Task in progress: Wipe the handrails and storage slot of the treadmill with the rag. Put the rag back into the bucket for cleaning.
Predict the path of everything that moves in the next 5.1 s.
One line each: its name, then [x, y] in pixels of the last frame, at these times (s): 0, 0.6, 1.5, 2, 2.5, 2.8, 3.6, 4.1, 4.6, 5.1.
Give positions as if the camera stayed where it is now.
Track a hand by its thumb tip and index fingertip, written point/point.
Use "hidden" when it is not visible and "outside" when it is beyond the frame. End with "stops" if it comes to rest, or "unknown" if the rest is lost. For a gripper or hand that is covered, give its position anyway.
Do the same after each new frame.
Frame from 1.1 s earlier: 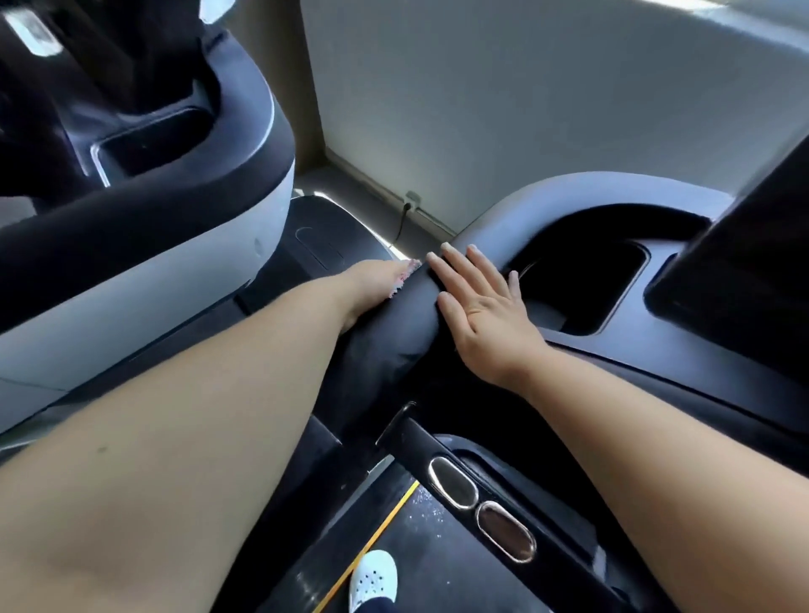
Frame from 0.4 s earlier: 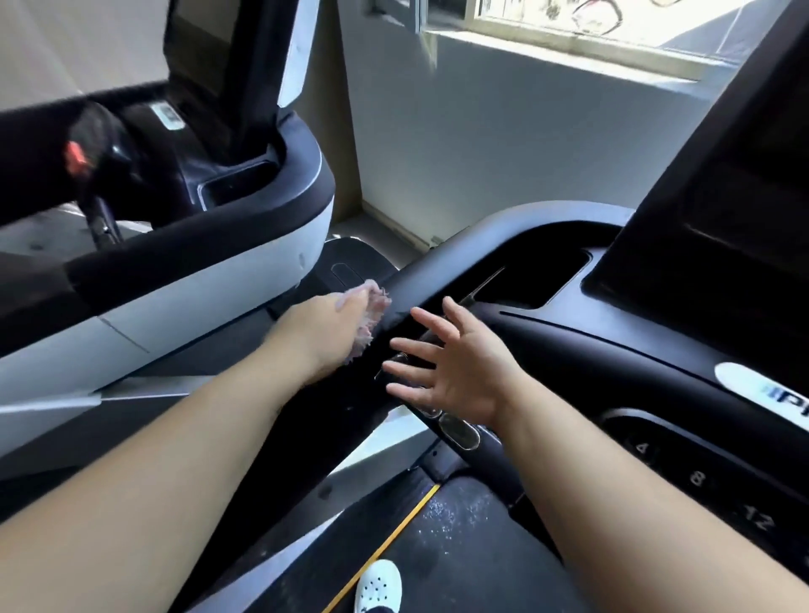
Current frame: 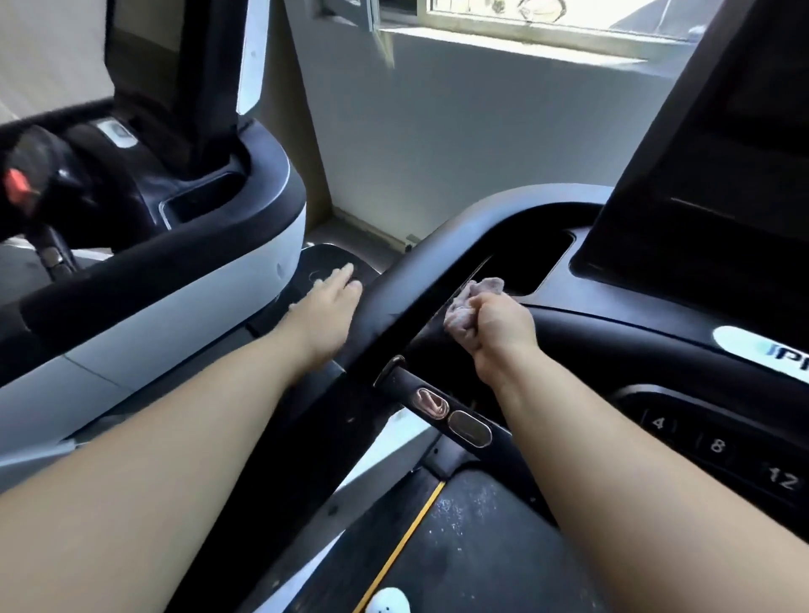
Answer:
pink patterned rag: [470, 310] [375, 352] outside outside outside outside outside outside outside outside
left hand: [352, 282]/[351, 264] [334, 303]/[353, 308] outside outside outside unknown
right hand: [463, 311]/[466, 286] [363, 378]/[355, 346] outside outside outside outside outside outside outside outside

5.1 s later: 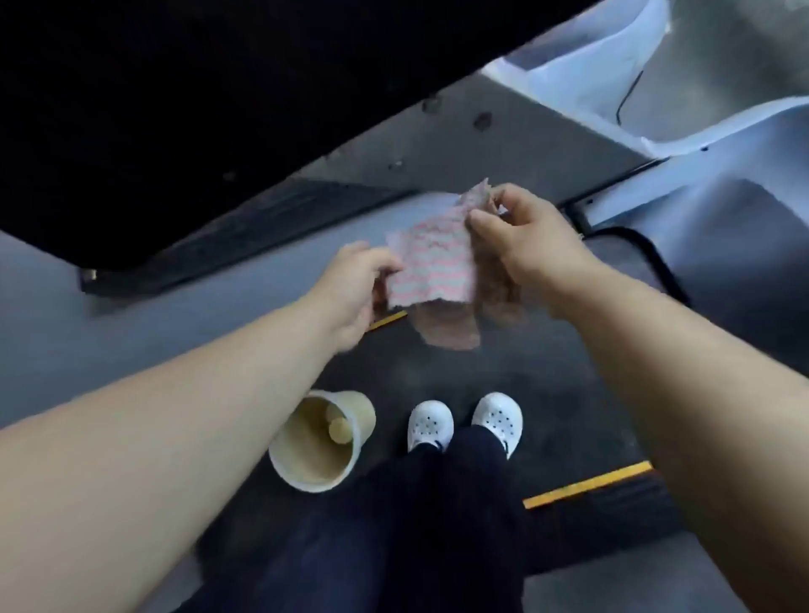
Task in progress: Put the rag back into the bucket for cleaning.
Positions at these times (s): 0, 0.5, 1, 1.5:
pink patterned rag: [445, 267] [356, 390] [341, 417] [353, 421]
left hand: [401, 265]/[403, 256] [337, 408]/[341, 389] [334, 436]/[330, 419] [351, 416]/[351, 418]
right hand: [460, 213]/[469, 224] [378, 370]/[367, 365] [358, 411]/[345, 405] [376, 400]/[367, 390]

